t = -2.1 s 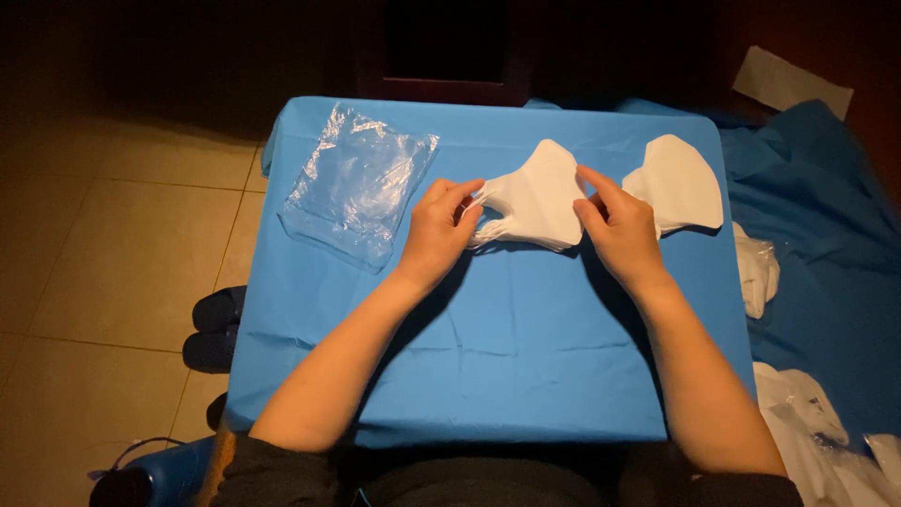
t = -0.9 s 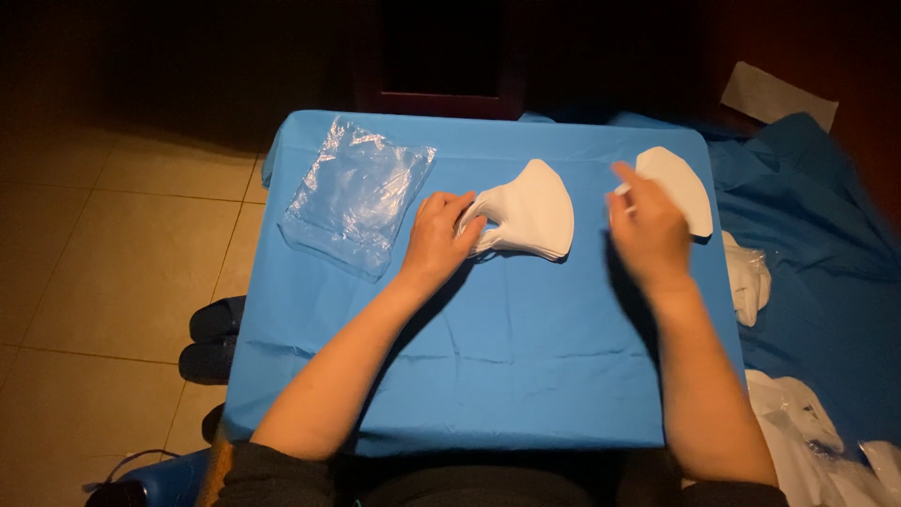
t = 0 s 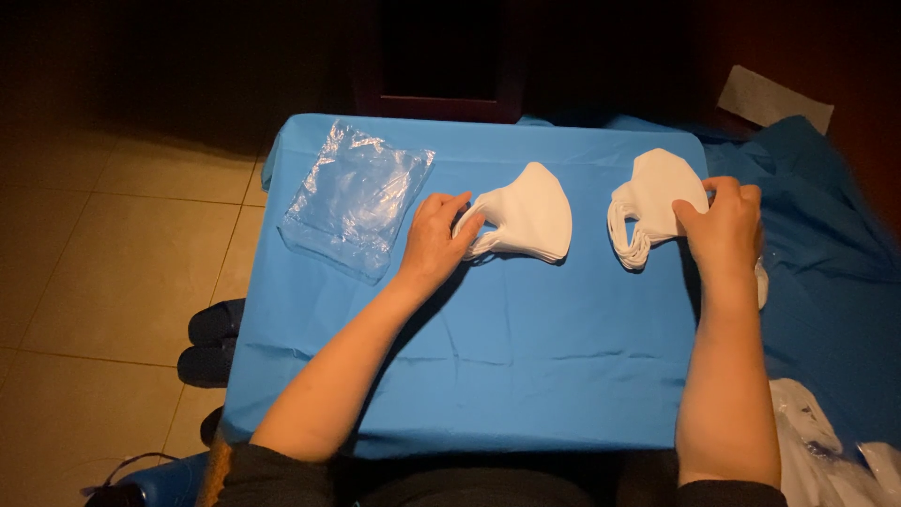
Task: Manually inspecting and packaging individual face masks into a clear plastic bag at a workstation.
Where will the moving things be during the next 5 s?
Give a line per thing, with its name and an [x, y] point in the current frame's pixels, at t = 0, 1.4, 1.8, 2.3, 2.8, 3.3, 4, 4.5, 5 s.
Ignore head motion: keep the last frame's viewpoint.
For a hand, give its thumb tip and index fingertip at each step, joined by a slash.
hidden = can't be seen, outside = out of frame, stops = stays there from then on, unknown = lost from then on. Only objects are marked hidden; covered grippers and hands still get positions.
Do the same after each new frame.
white folded face mask: [663, 193] [547, 193] [538, 204] [528, 209] [531, 209] [531, 209] [531, 209] [531, 209] hidden
white folded face mask: hidden [667, 193] [667, 193] [667, 193] [667, 193] [667, 193] [663, 190] [653, 159] [536, 196]
left hand: [477, 216]/[471, 195] [478, 213]/[472, 172] [473, 218]/[477, 193] [478, 222]/[471, 203] [475, 226]/[469, 207] [476, 211]/[470, 197] [476, 210]/[468, 196] [473, 204]/[465, 173] [489, 221]/[474, 170]
right hand: [679, 205]/[705, 185] [587, 207]/[590, 168] [574, 213]/[571, 184] [562, 222]/[556, 199] [567, 220]/[559, 200] [664, 206]/[715, 178] [669, 208]/[705, 182] [692, 172]/[698, 164] [575, 208]/[576, 180]

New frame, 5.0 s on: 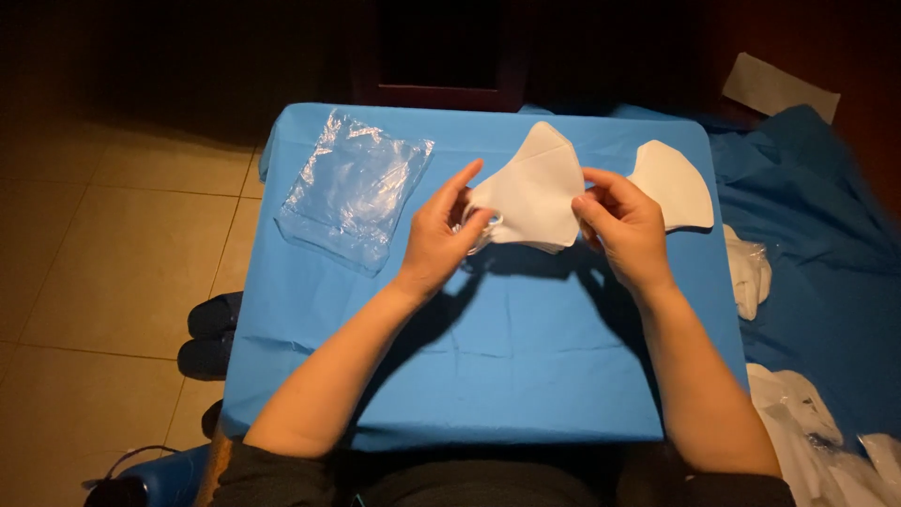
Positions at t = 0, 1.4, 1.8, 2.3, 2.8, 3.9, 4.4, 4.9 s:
white folded face mask: [674, 183] [674, 183] [674, 183] [674, 183] [666, 181] [538, 184] [531, 195] [529, 197]
left hand: [489, 215]/[473, 163] [474, 222]/[474, 199] [472, 217]/[474, 197] [467, 216]/[479, 196] [479, 212]/[470, 189] [490, 219]/[473, 161] [472, 209]/[475, 182] [472, 216]/[474, 189]
right hand: [576, 201]/[577, 173] [570, 212]/[558, 197] [623, 185]/[621, 167] [666, 198]/[693, 191] [696, 192]/[708, 177] [580, 198]/[584, 167] [572, 199]/[570, 172] [570, 206]/[562, 184]

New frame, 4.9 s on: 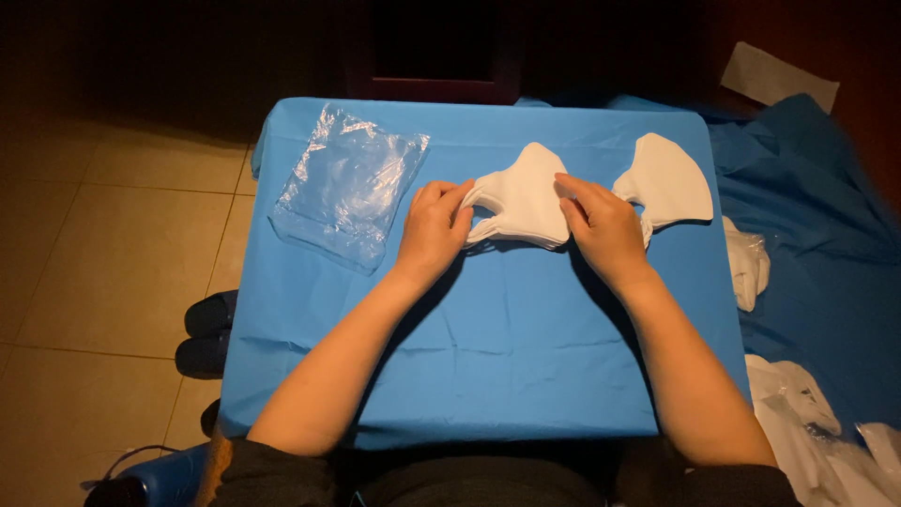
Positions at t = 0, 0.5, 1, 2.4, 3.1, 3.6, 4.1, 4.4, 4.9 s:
white folded face mask: [669, 177] [669, 177] [669, 177] [551, 170] [531, 187] stops
left hand: [468, 211]/[470, 184] [476, 208]/[462, 178] [472, 201]/[461, 173] [467, 197]/[455, 152] [467, 204]/[469, 176] [465, 213]/[470, 187] [474, 203]/[466, 177] stops
right hand: [567, 199]/[558, 177] [624, 176]/[623, 156] [672, 187]/[704, 167] [591, 185]/[603, 147] [571, 195]/[566, 174] [562, 206]/[555, 189] [660, 191]/[707, 154] [660, 192]/[699, 171] [715, 159]/[713, 161]

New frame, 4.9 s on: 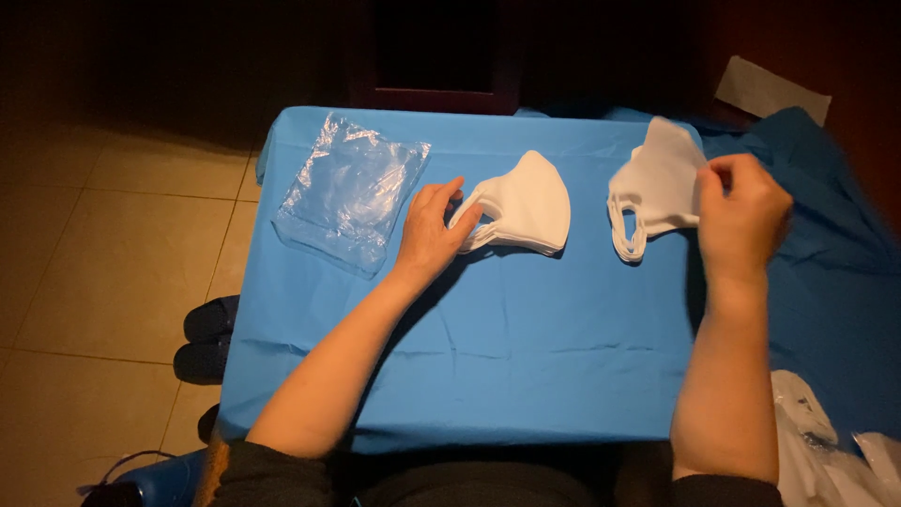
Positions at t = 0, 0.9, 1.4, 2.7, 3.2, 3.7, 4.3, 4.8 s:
white folded face mask: [663, 170] [538, 187] [527, 197] [530, 199] [530, 199] [530, 199] [530, 199] hidden
white folded face mask: hidden [662, 186] [662, 186] [662, 186] [656, 183] [658, 184] [652, 156] [551, 183]
left hand: [475, 208]/[464, 182] [469, 205]/[464, 167] [469, 219]/[469, 189] [472, 207]/[463, 183] [472, 207]/[463, 183] [472, 209]/[462, 182] [476, 201]/[458, 163] [482, 211]/[474, 164]
right hand: [711, 170]/[708, 172] [576, 191]/[586, 158] [563, 200]/[557, 178] [661, 198]/[693, 178] [661, 200]/[699, 181] [675, 196]/[697, 180] [697, 167]/[692, 157] [589, 195]/[590, 169]

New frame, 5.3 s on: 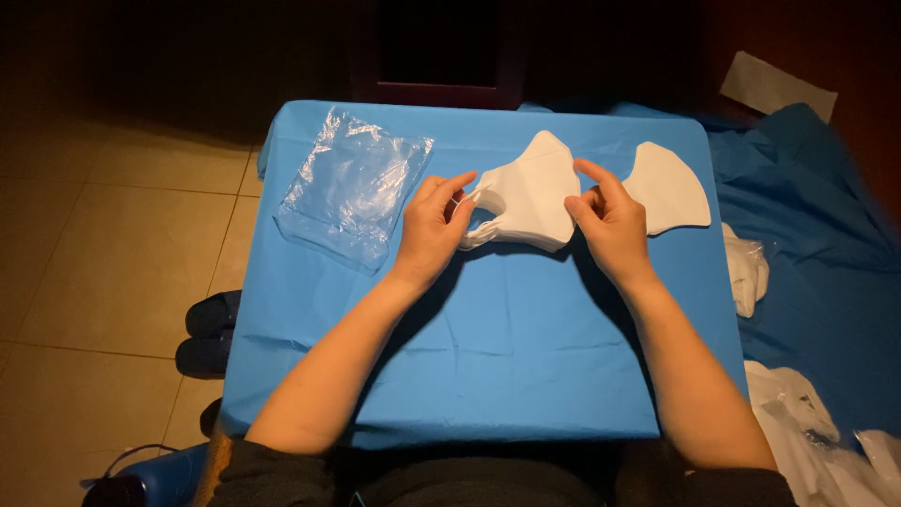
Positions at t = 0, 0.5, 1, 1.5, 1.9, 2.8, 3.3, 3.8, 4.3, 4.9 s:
white folded face mask: [667, 184] [667, 184] [667, 184] [667, 184] [667, 184] [667, 182] [633, 170] [552, 185] [539, 194] [534, 197]
left hand: [469, 203]/[472, 173] [468, 209]/[470, 182] [473, 216]/[475, 194] [484, 213]/[470, 186] [480, 207]/[471, 184] [478, 206]/[468, 180] [483, 204]/[462, 149] [477, 203]/[469, 160] [470, 203]/[472, 176] [479, 208]/[472, 181]
right hand: [572, 199]/[578, 163] [568, 203]/[567, 176] [560, 211]/[555, 195] [659, 184]/[677, 154] [669, 194]/[708, 172] [707, 183]/[699, 184] [676, 181]/[672, 167] [588, 197]/[593, 165] [575, 205]/[575, 172] [571, 204]/[567, 181]

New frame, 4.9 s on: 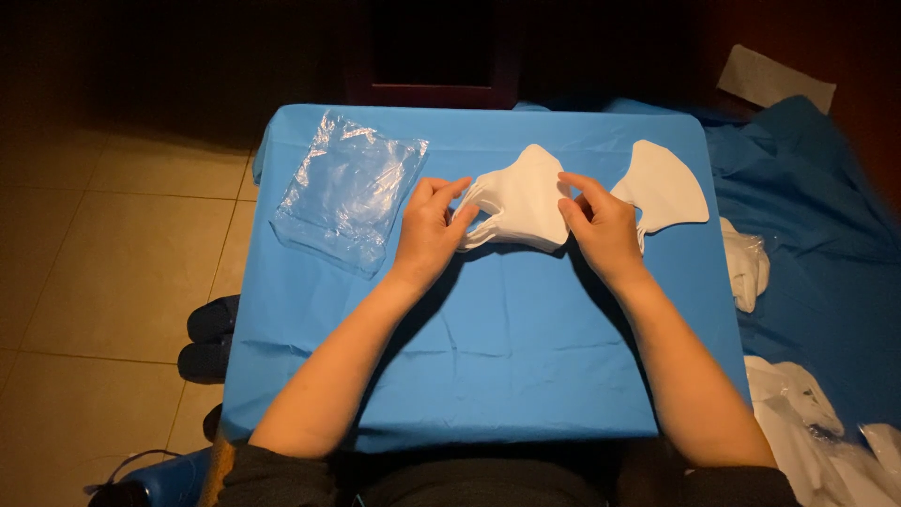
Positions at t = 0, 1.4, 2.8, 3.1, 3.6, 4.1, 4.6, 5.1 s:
white folded face mask: [664, 183] [664, 183] [662, 165] [611, 167] [543, 177] [532, 188] [525, 192] [523, 192]
left hand: [474, 208]/[467, 180] [472, 204]/[465, 185] [471, 200]/[458, 176] [485, 212]/[464, 147] [465, 197]/[457, 157] [463, 202]/[467, 174] [473, 211]/[466, 181] [464, 212]/[469, 186]
right hand: [566, 202]/[562, 179] [674, 190]/[706, 156] [710, 167]/[708, 166] [671, 181]/[656, 164] [584, 186]/[595, 145] [569, 193]/[571, 162] [558, 197]/[550, 182] [559, 202]/[552, 188]

